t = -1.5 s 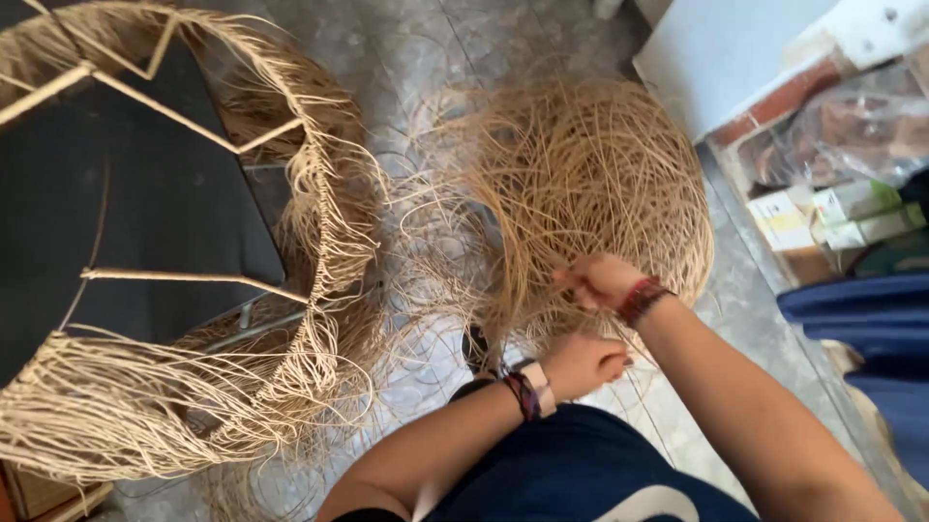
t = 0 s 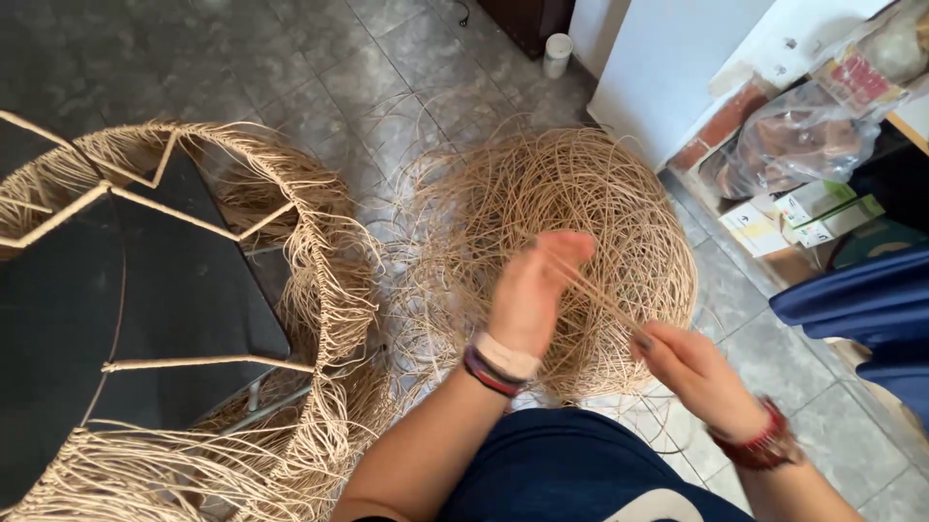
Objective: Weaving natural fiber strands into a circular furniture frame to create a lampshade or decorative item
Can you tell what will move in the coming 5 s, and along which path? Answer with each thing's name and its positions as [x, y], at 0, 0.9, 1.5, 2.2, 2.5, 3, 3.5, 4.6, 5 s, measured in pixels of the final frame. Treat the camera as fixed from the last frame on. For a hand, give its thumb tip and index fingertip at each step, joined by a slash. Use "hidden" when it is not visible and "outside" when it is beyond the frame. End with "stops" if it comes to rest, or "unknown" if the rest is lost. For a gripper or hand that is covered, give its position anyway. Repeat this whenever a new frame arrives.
tan fiber strand: [598, 300] [613, 300] [669, 336] [668, 335] [685, 345] [714, 376] [720, 451] outside outside
left hand: [559, 251]/[593, 254] [554, 270]/[561, 291] [633, 299]/[647, 309] [622, 292]/[610, 241] [634, 323]/[643, 273] [647, 348]/[661, 311] [713, 460]/[709, 424] outside outside
right hand: [640, 335]/[639, 364] [714, 343]/[688, 359] [715, 349]/[685, 355] [745, 387]/[708, 389] [759, 399]/[722, 398] [799, 428]/[759, 427] [727, 443]/[721, 450] outside outside

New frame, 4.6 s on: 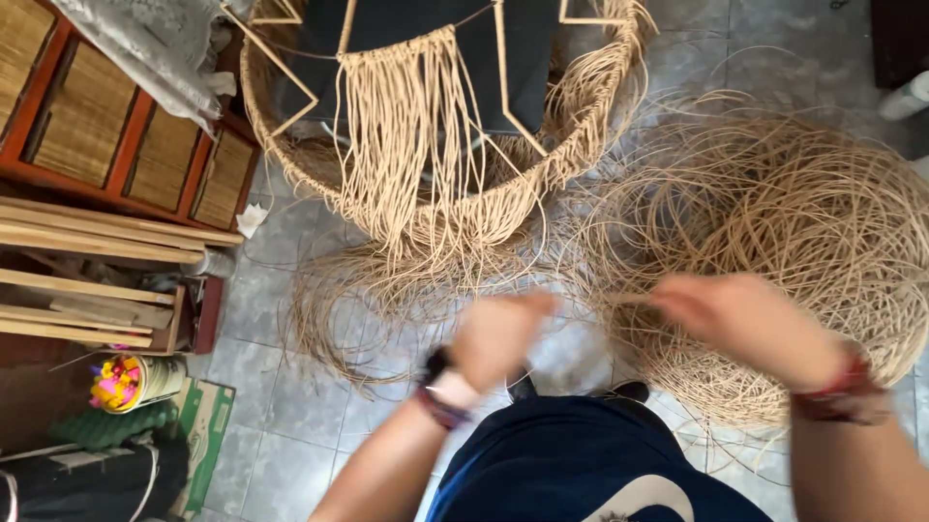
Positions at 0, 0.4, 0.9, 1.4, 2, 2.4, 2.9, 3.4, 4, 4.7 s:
tan fiber strand: [610, 299] [570, 312] [540, 286] [495, 204] [502, 115] [489, 91] outside [490, 48] [491, 29] [490, 56]
left hand: [539, 323]/[549, 307] [540, 328]/[545, 291] [505, 311]/[510, 281] [472, 226]/[462, 232] [461, 140]/[466, 132] [447, 115]/[453, 114] [494, 25]/[496, 15] [508, 85]/[513, 85] [484, 24]/[476, 23] [507, 96]/[522, 97]
right hand: [661, 313]/[658, 315] [588, 321]/[584, 315] [560, 291]/[566, 303] [533, 198]/[521, 197] [555, 86]/[531, 96] [547, 66]/[532, 76] outside [498, 50]/[482, 12] [508, 36]/[497, 27] [504, 55]/[500, 57]

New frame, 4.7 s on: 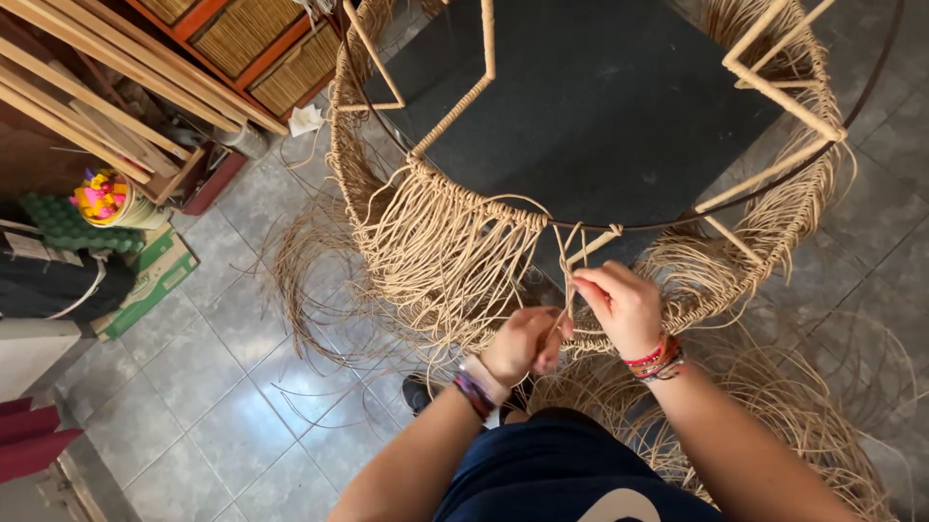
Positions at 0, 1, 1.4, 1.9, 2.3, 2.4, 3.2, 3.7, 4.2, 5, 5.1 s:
tan fiber strand: [566, 264] [568, 271] [568, 268] [560, 268] [556, 262] [558, 263] [554, 259] [552, 267] [539, 271] [557, 237] [558, 237]
left hand: [552, 315]/[565, 330] [560, 396]/[565, 419] [558, 389]/[556, 394] [544, 309]/[545, 318] [547, 295]/[532, 303] [533, 308]/[511, 305] [536, 328]/[534, 326] [513, 372]/[501, 387] [485, 329]/[470, 322] [496, 144]/[500, 183] [492, 134]/[497, 173]
right hand: [578, 279]/[573, 277] [582, 268]/[576, 277] [581, 281]/[575, 273] [571, 277]/[563, 273] [561, 273]/[558, 273] [560, 273]/[557, 274] [569, 277]/[561, 277] [561, 278]/[554, 276] [549, 276]/[539, 276] [574, 278]/[560, 273] [572, 290]/[554, 287]

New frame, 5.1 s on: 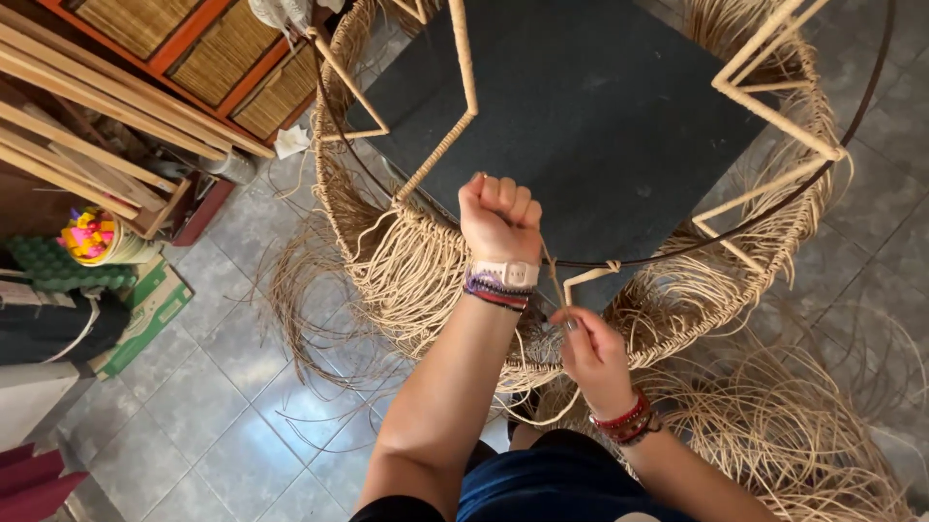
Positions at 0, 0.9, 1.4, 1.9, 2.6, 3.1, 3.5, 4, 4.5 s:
tan fiber strand: [553, 278] [538, 318] [540, 341] hidden hidden hidden hidden hidden hidden
left hand: [476, 175]/[485, 214] [485, 360]/[496, 395] [421, 398]/[421, 422] outside outside outside outside outside outside
right hand: [571, 326]/[553, 324] [560, 279]/[561, 258] [557, 367]/[562, 335] outside outside outside outside outside outside

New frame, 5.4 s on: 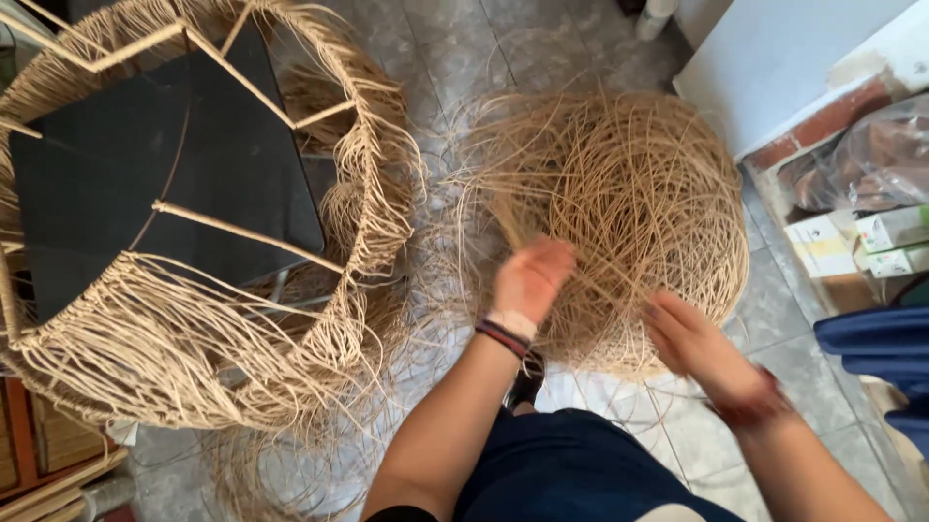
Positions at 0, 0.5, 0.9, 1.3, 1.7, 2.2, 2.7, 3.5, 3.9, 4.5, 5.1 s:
tan fiber strand: [610, 283] [656, 312] [653, 285] [674, 299] [629, 288] [633, 265] [617, 284] [607, 273] [622, 279] [631, 280] [598, 268]
left hand: [547, 261]/[561, 255] [684, 360]/[682, 375] [601, 238]/[619, 232] [666, 285]/[678, 286] [587, 203]/[599, 211] [588, 233]/[603, 243] [569, 257]/[583, 259] [542, 227]/[562, 222] [569, 221]/[593, 225] [626, 291]/[641, 295] [542, 176]/[569, 185]
right hand: [653, 305]/[645, 313] [633, 256]/[631, 265] [678, 311]/[664, 327] [681, 305]/[663, 311] [669, 324]/[646, 328] [696, 323]/[664, 338] [655, 298]/[641, 329] [635, 285]/[623, 305] [634, 296]/[624, 312] [656, 225]/[621, 226] [654, 310]/[635, 339]

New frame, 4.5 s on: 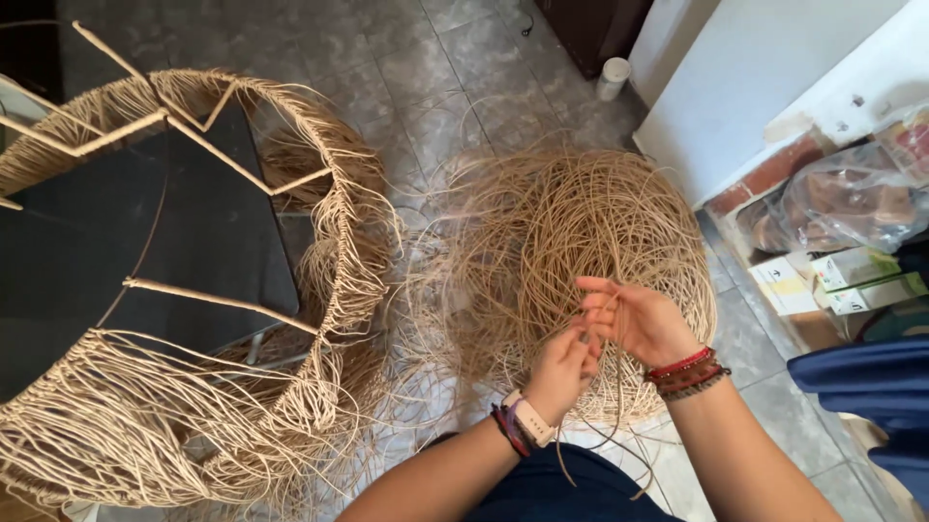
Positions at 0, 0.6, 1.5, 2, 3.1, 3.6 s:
tan fiber strand: [592, 334] [556, 325] [552, 387] [396, 429] outside [153, 511]
left hand: [590, 343]/[603, 347] [497, 243]/[521, 250] [546, 398]/[537, 361] [361, 473]/[322, 400] outside/[170, 507] outside
right hand: [610, 281]/[578, 282] [613, 364]/[599, 392] [561, 371]/[556, 372] [458, 412]/[449, 394] outside/[233, 515] [160, 507]/[184, 503]

